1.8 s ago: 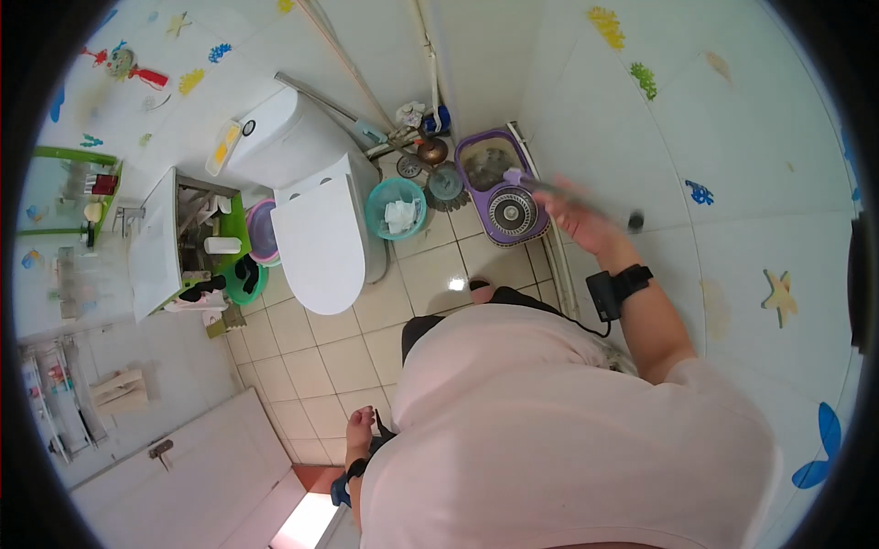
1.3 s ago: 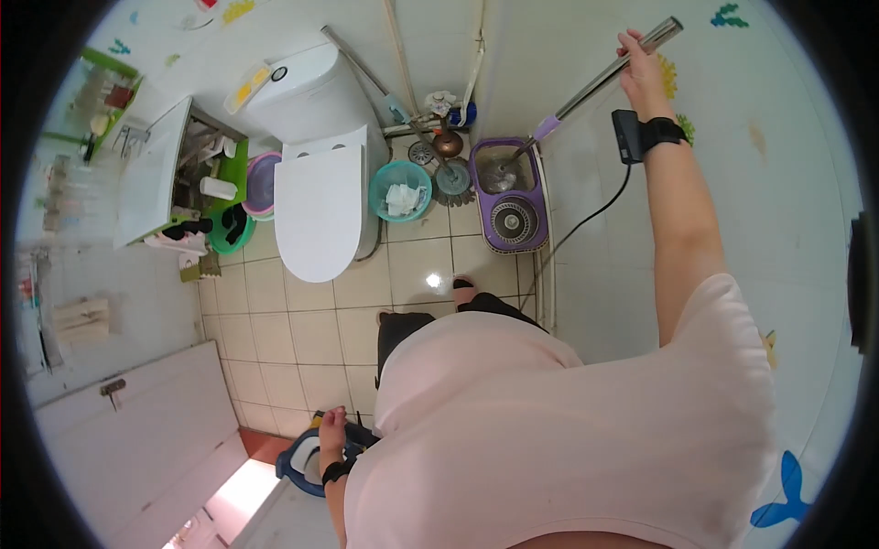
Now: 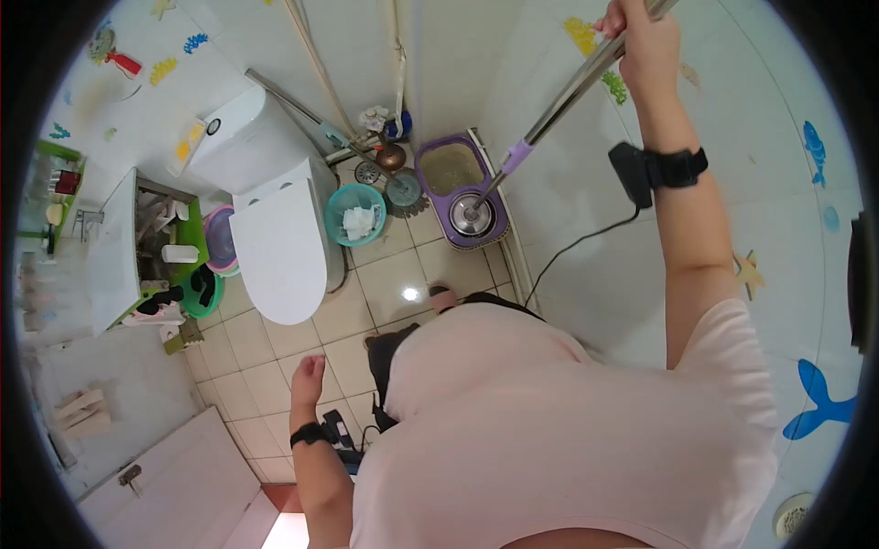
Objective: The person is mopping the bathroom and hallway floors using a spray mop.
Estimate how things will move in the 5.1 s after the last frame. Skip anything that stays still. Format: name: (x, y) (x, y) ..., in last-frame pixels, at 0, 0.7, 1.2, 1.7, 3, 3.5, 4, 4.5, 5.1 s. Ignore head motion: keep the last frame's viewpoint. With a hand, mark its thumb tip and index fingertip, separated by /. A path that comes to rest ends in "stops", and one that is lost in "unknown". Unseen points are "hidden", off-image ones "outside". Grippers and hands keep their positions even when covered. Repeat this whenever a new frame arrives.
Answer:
spin mop with steel and purple handle: (518, 155) (516, 165) (494, 160) (492, 184) (467, 212) (436, 302) (312, 489) (224, 535) outside
left hand: (322, 359)/(321, 360) (521, 194)/(524, 174) (423, 252)/(411, 231) (340, 434)/(335, 435) (359, 420)/(354, 416) (389, 459)/(385, 457) (417, 509)/(418, 506) (301, 519)/(298, 515) (226, 525)/(221, 531)
right hand: outside (710, 39)/(681, 63) (602, 84)/(602, 100) (557, 89)/(557, 104) (507, 133)/(499, 127) (467, 44)/(430, 50) (131, 540)/(120, 508) outside outside

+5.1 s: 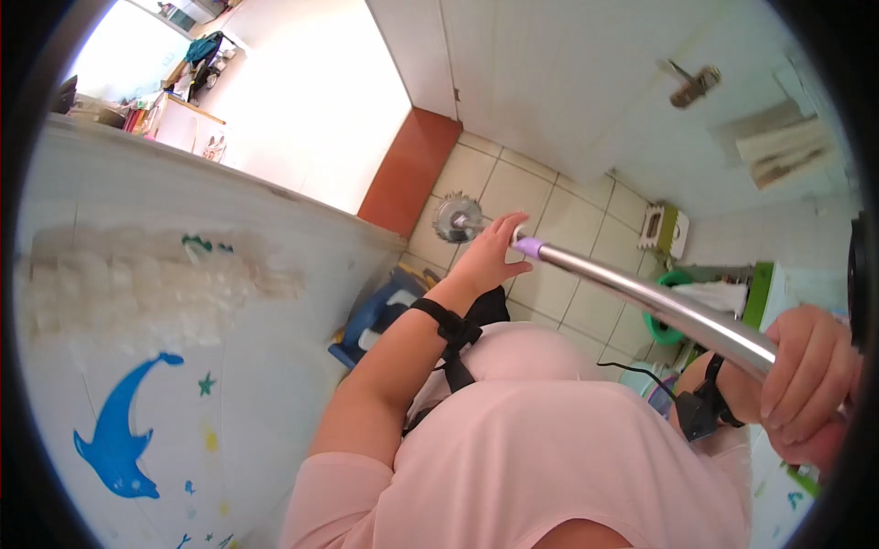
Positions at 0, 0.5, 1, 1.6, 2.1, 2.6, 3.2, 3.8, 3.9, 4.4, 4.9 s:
spin mop with steel and purple handle: (529, 247) (413, 51) (332, 47) (315, 41) (379, 31) (365, 18) (261, 32) (230, 75) (228, 86) (241, 102) (309, 69)
left hand: (529, 263)/(526, 218) (448, 118)/(453, 96) (321, 81)/(321, 84) (238, 54)/(243, 59) (364, 21)/(362, 23) (352, 9)/(350, 10) (294, 5)/(289, 9) (251, 26)/(257, 26) (251, 32)/(257, 31) (261, 46)/(265, 43) (317, 6)/(317, 3)

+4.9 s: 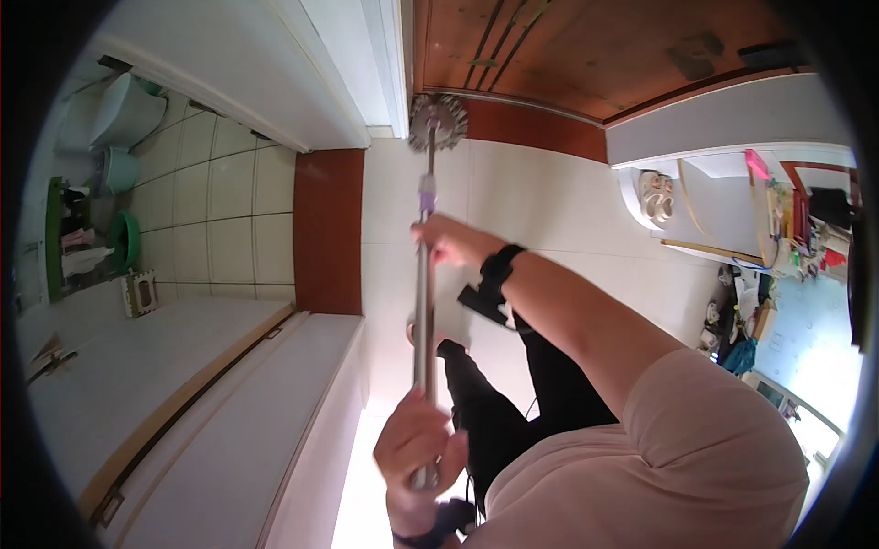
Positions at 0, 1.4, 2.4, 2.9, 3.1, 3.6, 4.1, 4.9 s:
spin mop with steel and purple handle: (427, 198) (372, 272) (462, 282) (470, 226) (574, 193) (568, 325) (424, 335) (584, 396)
left hand: (449, 433)/(446, 446) outside (244, 513)/(249, 495) outside (515, 349)/(514, 347) (425, 402)/(433, 381) outside (496, 457)/(480, 451)
right hand: (412, 238)/(419, 238) (320, 335)/(325, 349) (399, 303)/(391, 321) (385, 262)/(381, 275) (519, 207)/(517, 216) (512, 318)/(501, 325) (332, 339)/(339, 343) (534, 374)/(524, 381)

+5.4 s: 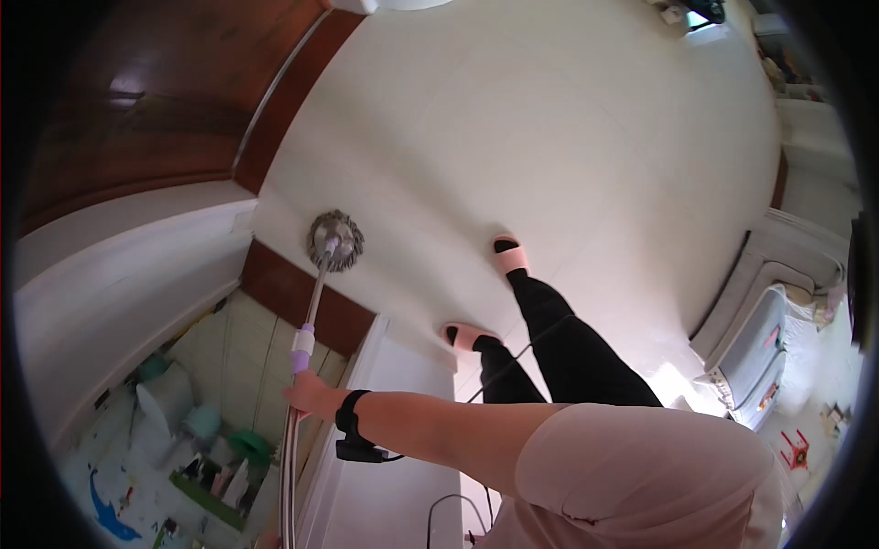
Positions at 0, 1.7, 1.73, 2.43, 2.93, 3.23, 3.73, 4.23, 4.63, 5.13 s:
spin mop with steel and purple handle: (302, 351) (484, 150) (500, 134) (477, 327) (374, 309) (605, 197) (685, 319) (473, 327) (529, 298) (709, 280)
left hand: outside (391, 400)/(409, 384) (421, 368)/(436, 356) (301, 491)/(311, 492) (334, 542)/(349, 540) (509, 368)/(509, 371) (653, 340)/(647, 342) outside outside (676, 330)/(670, 333)
right hand: (284, 390)/(295, 392) (439, 177)/(445, 194) (458, 161)/(464, 178) (426, 333)/(425, 347) (339, 330)/(356, 320) (536, 199)/(546, 203) (649, 304)/(644, 304) (405, 353)/(404, 366) (455, 312)/(453, 317) (670, 269)/(667, 274)

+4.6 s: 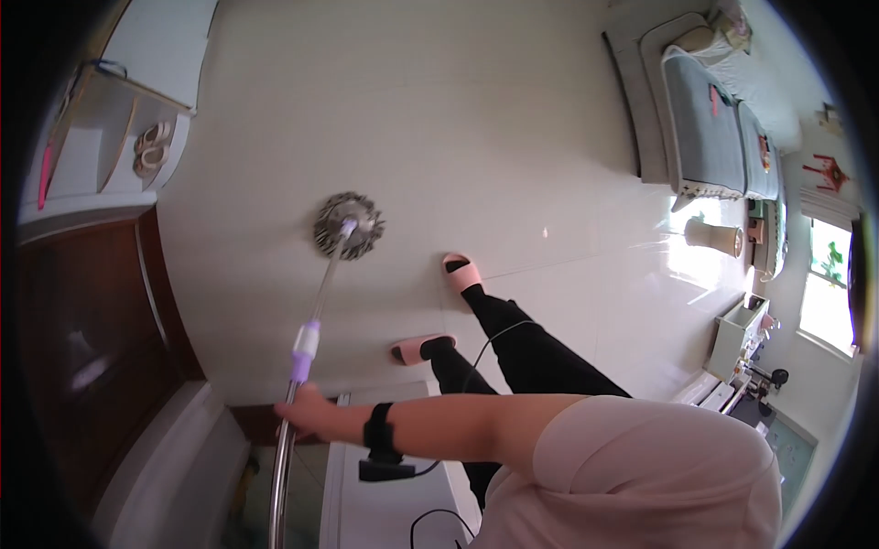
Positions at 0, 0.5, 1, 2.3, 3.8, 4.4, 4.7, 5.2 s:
spin mop with steel and purple handle: (304, 355) (546, 131) (320, 404) (580, 149) (291, 338) (279, 333) (277, 339) (281, 363)
left hand: outside (503, 245)/(504, 252) outside (527, 222)/(524, 227) (278, 353)/(299, 365) (274, 355)/(296, 367) (273, 363)/(295, 374) (255, 413)/(280, 420)
right hand: (281, 398)/(291, 398) (513, 156)/(518, 162) (294, 455)/(311, 457) (539, 163)/(542, 173) (455, 156)/(463, 157) (456, 150)/(457, 149) (457, 151)/(458, 150) (475, 147)/(472, 146)

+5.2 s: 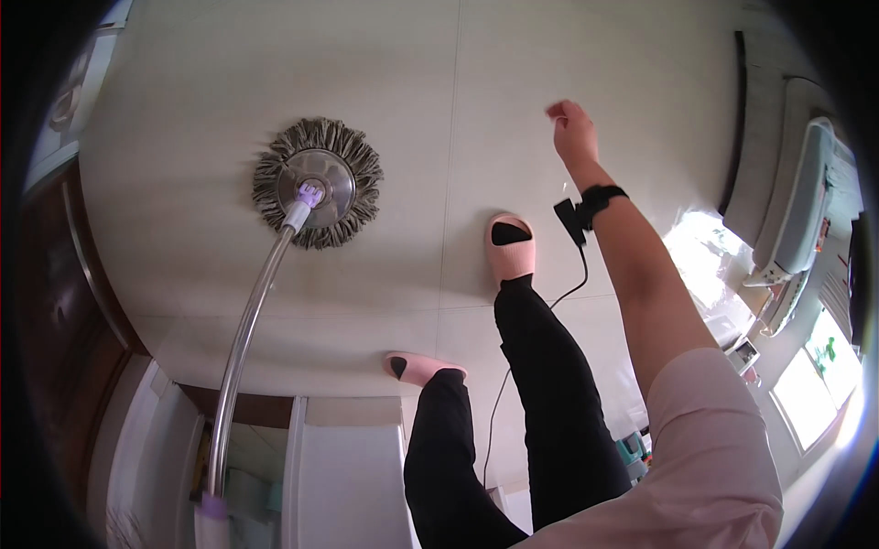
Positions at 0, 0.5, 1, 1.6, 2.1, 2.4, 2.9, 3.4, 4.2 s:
spin mop with steel and purple handle: (211, 519) outside outside (784, 279) outside outside (691, 423) outside (672, 432)
right hand: (563, 113)/(557, 108) (396, 423)/(378, 404) (329, 498)/(328, 500) (706, 247)/(697, 250) outside outside (636, 360)/(629, 359) outside (626, 409)/(620, 399)

